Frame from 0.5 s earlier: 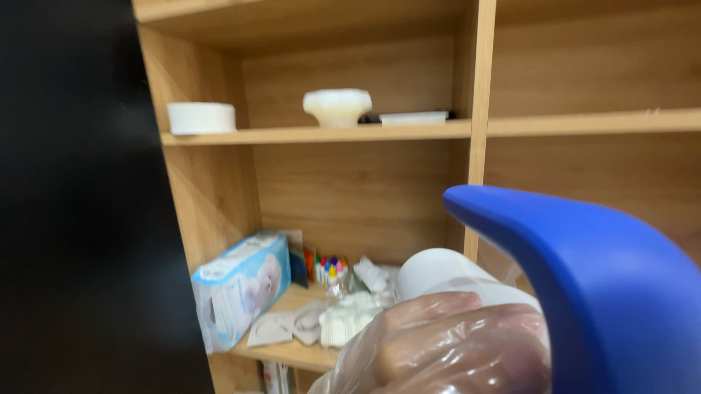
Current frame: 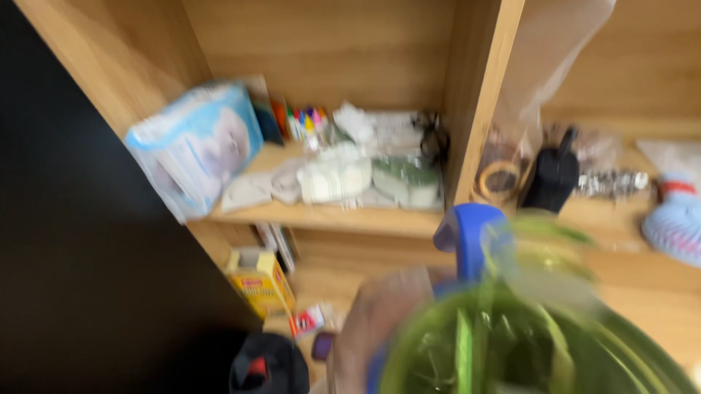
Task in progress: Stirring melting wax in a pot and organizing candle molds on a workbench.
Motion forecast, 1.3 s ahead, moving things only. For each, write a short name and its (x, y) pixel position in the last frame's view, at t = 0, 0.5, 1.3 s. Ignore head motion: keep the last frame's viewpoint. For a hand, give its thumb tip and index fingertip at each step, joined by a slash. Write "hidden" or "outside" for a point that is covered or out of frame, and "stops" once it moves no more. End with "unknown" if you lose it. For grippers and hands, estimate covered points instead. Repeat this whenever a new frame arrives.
white tumbler with blue handle and green lid: (509, 334) (404, 352) (413, 353)
left hand: outside/(380, 362) (436, 383)/(382, 298) (446, 389)/(385, 296)

